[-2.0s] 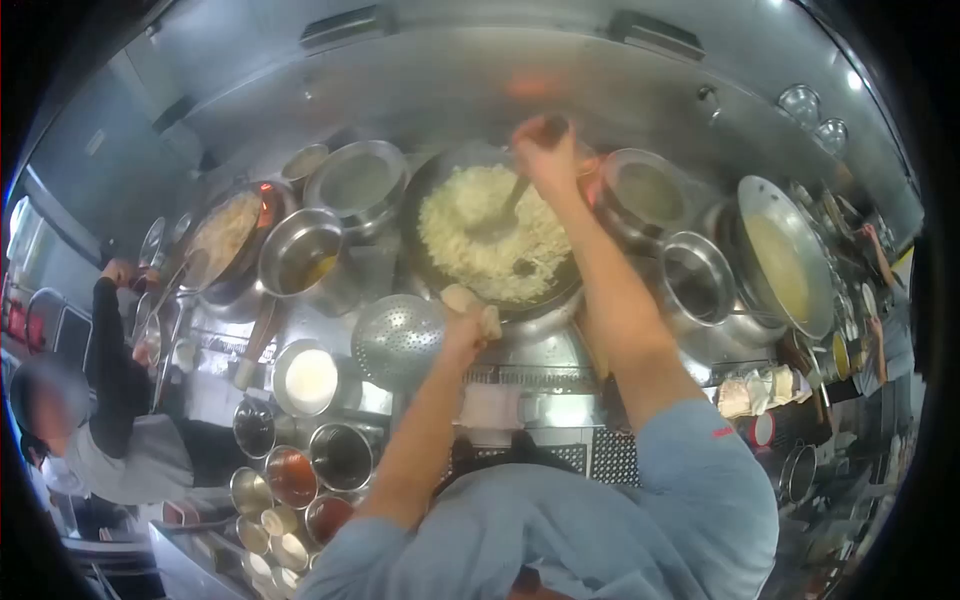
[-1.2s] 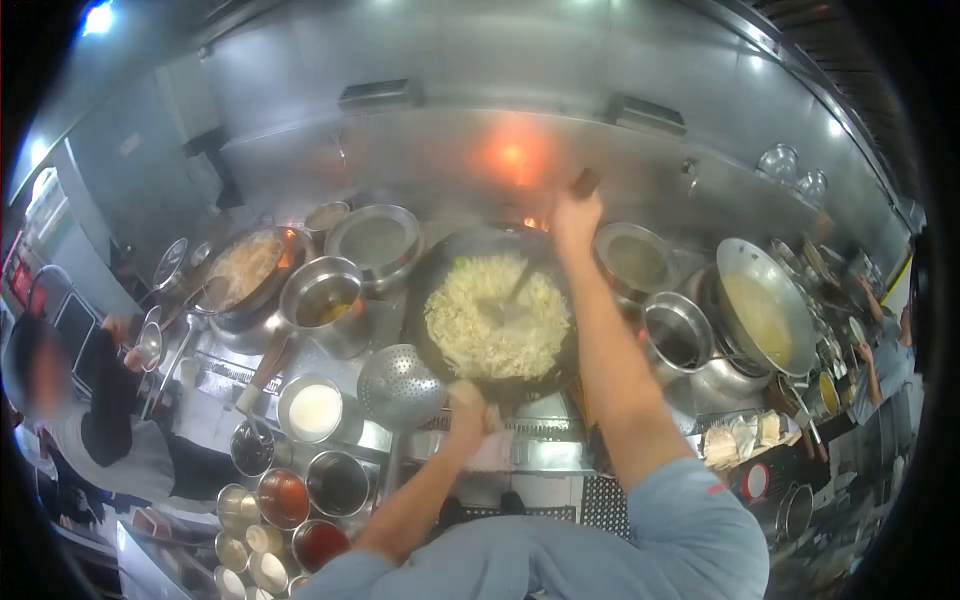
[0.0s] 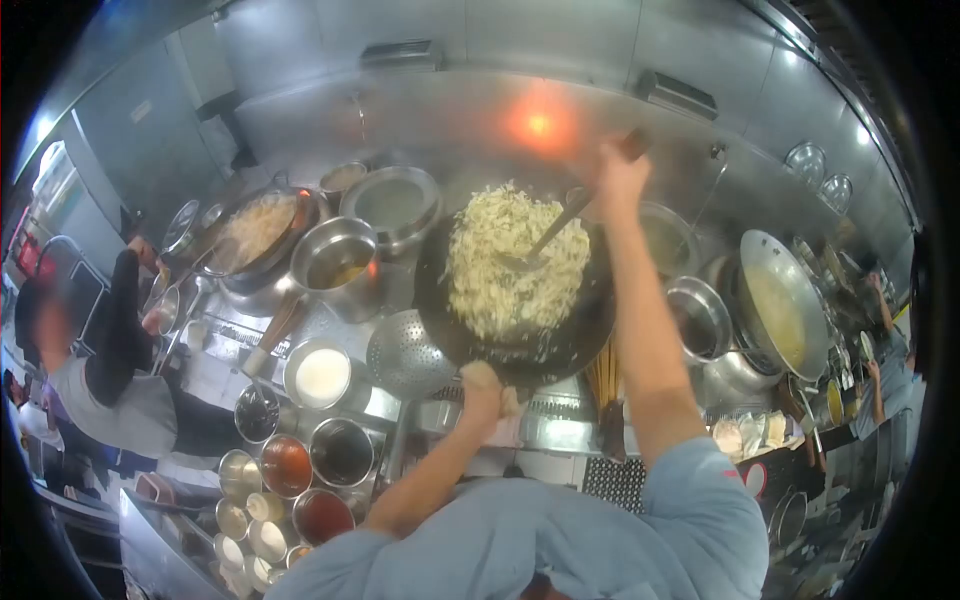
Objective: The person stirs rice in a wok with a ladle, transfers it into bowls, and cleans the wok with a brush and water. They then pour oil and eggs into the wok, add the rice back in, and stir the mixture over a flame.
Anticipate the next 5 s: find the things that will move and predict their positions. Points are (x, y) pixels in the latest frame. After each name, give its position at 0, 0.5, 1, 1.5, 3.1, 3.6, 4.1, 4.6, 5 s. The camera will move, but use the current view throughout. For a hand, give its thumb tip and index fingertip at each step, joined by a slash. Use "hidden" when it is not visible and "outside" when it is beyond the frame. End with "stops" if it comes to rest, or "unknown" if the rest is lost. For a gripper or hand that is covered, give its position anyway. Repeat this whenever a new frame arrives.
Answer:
black wok: (514, 288) (511, 261) (515, 259) (514, 259) (560, 281) (512, 292) (516, 277) (517, 264) (515, 294)
long metal ladle: (552, 231) (529, 258) (554, 211) (543, 220) (583, 228) (560, 244) (550, 253) (559, 237) (549, 266)
beige cloth: (486, 382) (481, 323) (482, 318) (483, 322) (517, 342) (483, 385) (487, 360) (491, 321) (495, 350)
left hand: (495, 367)/(493, 365) (484, 315)/(479, 312) (496, 317)/(494, 315) (498, 319)/(495, 317) (512, 366)/(512, 363) (490, 380)/(484, 371) (498, 355)/(497, 349) (498, 314)/(501, 315) (507, 339)/(513, 340)
right hand: (603, 140)/(604, 142) (562, 200)/(561, 199) (564, 145)/(563, 146) (568, 157)/(569, 156) (581, 142)/(582, 126) (580, 158)/(583, 154) (589, 165)/(590, 163) (643, 161)/(643, 162) (591, 156)/(590, 161)

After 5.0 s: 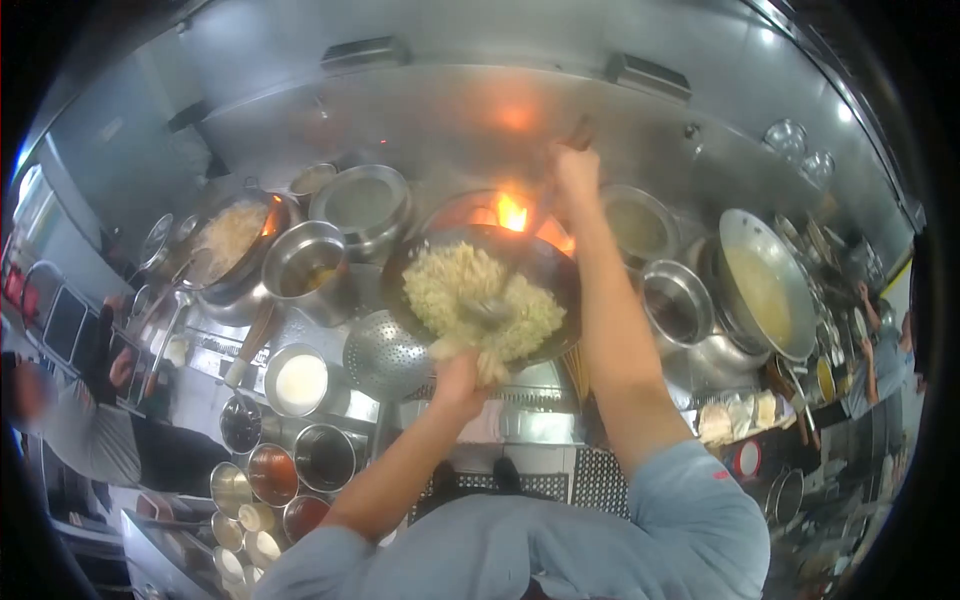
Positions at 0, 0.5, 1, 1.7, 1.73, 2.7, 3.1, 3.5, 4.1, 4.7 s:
black wok: (482, 297) (479, 269) (487, 288) (489, 283) (490, 278) (506, 290) (485, 354) (491, 370) (494, 375) (516, 489)
long metal ladle: (514, 267) (499, 286) (538, 343) (529, 315) (529, 321) (569, 364) (517, 454) (493, 450) (510, 503) (355, 538)
beige cloth: (463, 355) (462, 344) (462, 352) (460, 372) (460, 357) (457, 380) (449, 462) (452, 474) (432, 466) (383, 411)
left hand: (476, 344)/(482, 344) (471, 353)/(474, 352) (472, 332)/(477, 330) (467, 357)/(466, 357) (468, 348)/(467, 348) (465, 384)/(450, 368) (456, 457)/(455, 453) (462, 471)/(472, 472) (430, 454)/(440, 457) (390, 411)/(393, 425)
right hand: (554, 148)/(554, 154) (550, 237)/(555, 237) (566, 396)/(547, 386) (555, 388)/(540, 383) (561, 396)/(545, 391) (583, 407)/(581, 394) (537, 478)/(532, 476) (521, 471)/(517, 472) (501, 501)/(515, 515) (344, 523)/(332, 532)

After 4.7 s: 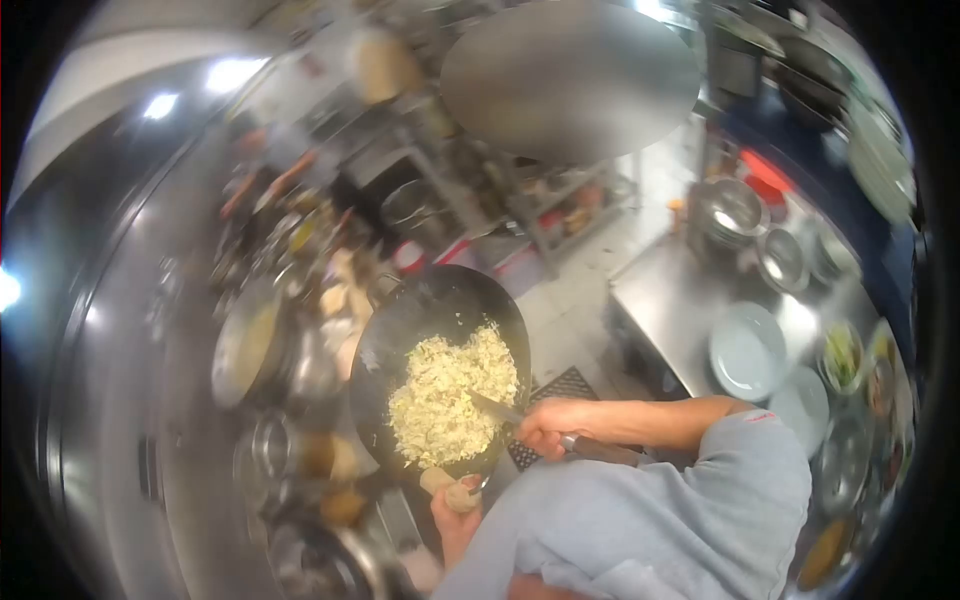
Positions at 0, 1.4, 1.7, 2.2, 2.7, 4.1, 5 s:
black wok: (439, 372) (388, 479) (387, 442) (359, 439) (486, 538) (375, 500) (421, 513)
long metal ladle: (518, 418) (635, 542) (417, 534) (487, 503) outside (602, 516) (493, 559)
beige cloth: (449, 489) (331, 528) (346, 482) (336, 525) (384, 557) (327, 547) (367, 551)
left hand: (445, 484)/(454, 477) (325, 519)/(340, 521) (335, 495)/(354, 487) (339, 527)/(344, 508) (383, 553)/(405, 558) (329, 543)/(338, 546) (366, 545)/(374, 549)
right hand: (517, 434)/(528, 434) (564, 598)/(590, 591) (422, 591)/(433, 582) (467, 563)/(482, 554) outside (575, 564)/(592, 557) outside

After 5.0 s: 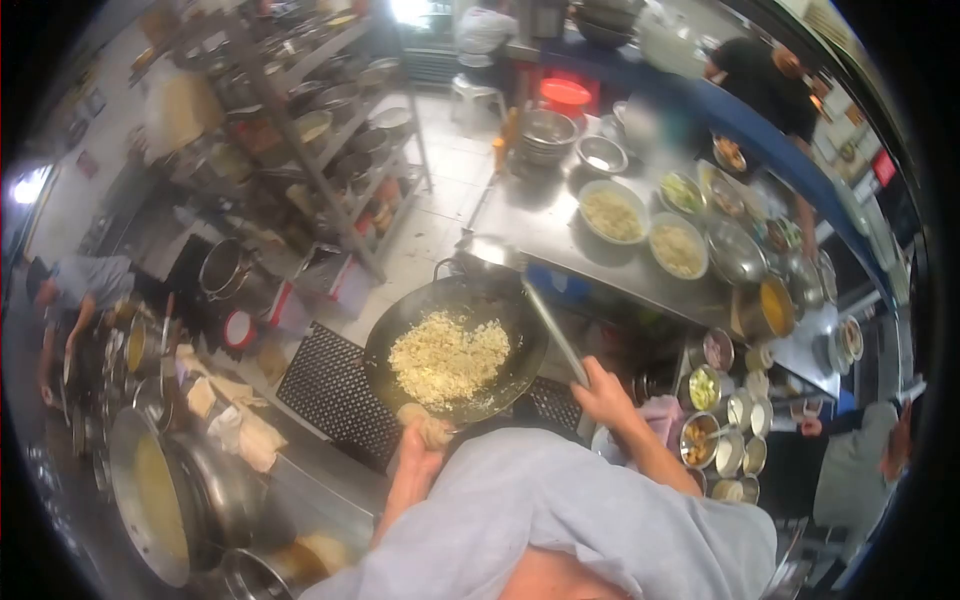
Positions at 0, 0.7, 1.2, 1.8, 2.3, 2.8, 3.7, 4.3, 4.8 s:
black wok: (454, 348) (375, 285) (473, 295) (552, 261) (450, 301) (387, 345) (377, 261) (547, 263) (486, 273)
long metal ladle: (543, 315) (492, 254) (490, 309) (644, 265) (652, 234) (592, 265) (427, 294) (652, 275) (705, 282)
beige cloth: (425, 424) (363, 378) (426, 391) (485, 341) (405, 403) (375, 430) (384, 372) (465, 345) (413, 375)
left hand: (421, 419)/(430, 418) (373, 387)/(382, 376) (426, 387)/(444, 385) (481, 333)/(497, 332) (402, 395)/(414, 394) (389, 427)/(378, 421) (391, 371)/(385, 354) (463, 337)/(479, 337) (410, 364)/(422, 363)
right hand: (576, 387)/(582, 376) (506, 304)/(504, 288) (520, 358)/(520, 355) (652, 297)/(648, 294) (651, 266)/(650, 265) (602, 297)/(604, 278) (456, 321)/(450, 312) (664, 314)/(650, 307) (699, 299)/(700, 298)

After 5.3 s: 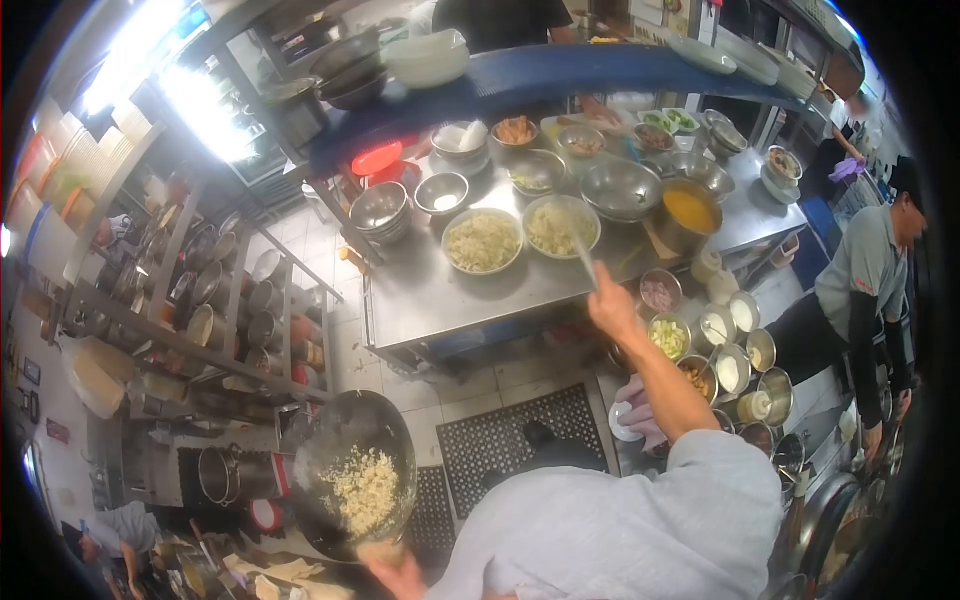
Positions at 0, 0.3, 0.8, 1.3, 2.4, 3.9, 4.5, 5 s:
black wok: (354, 474) (335, 436) (309, 460) (296, 465) (374, 438) (406, 467) (319, 478) outside
long metal ladle: (582, 255) (374, 490) (346, 414) (345, 445) (597, 232) (519, 243) (378, 307) (274, 491)
beige cloth: (381, 552) (355, 504) (355, 513) (380, 535) (387, 520) (388, 494) (399, 538) outside
left hand: (367, 549)/(369, 537) (365, 507)/(360, 503) (349, 516)/(350, 505) (382, 527)/(361, 521) (396, 512)/(389, 506) (403, 493)/(397, 489) (398, 546)/(395, 532) outside
right hand: (591, 300)/(594, 271) (436, 492)/(412, 482) (384, 443)/(374, 424) (378, 461)/(375, 446) (608, 271)/(614, 246) (546, 292)/(544, 256) (454, 368)/(451, 369) (373, 452)/(354, 457)

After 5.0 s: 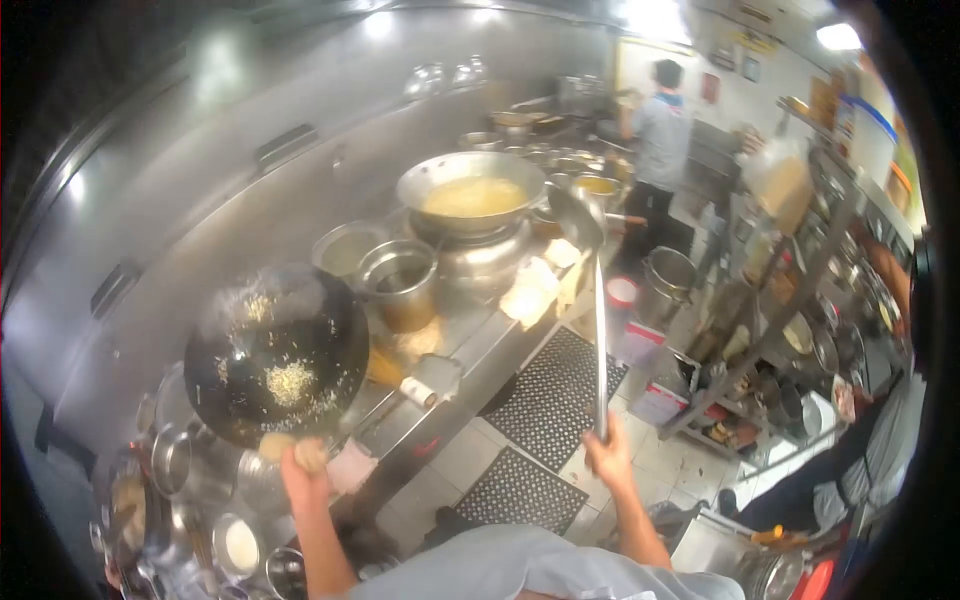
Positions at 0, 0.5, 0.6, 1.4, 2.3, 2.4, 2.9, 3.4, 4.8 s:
long metal ladle: (600, 330) (333, 364) (323, 303) (307, 208) (301, 263) (303, 275) (346, 236) (340, 238) (255, 372)
beige cloth: (294, 450) (275, 423) (265, 421) (269, 412) (272, 403) (270, 404) (147, 338) (143, 296) (242, 415)
left hand: (289, 443)/(300, 441) (272, 414)/(277, 411) (262, 413)/(268, 410) (273, 407)/(268, 405) (270, 397)/(267, 405) (268, 397)/(275, 399) (145, 357)/(154, 322) (168, 348)/(152, 233) (231, 417)/(253, 406)
right hand: (582, 441)/(591, 420) (347, 409)/(353, 391) (351, 358)/(357, 339) (337, 221)/(339, 223) (338, 251)/(325, 263) (342, 269)/(327, 282) (373, 254)/(370, 245) (355, 222)/(357, 224) (442, 352)/(453, 331)

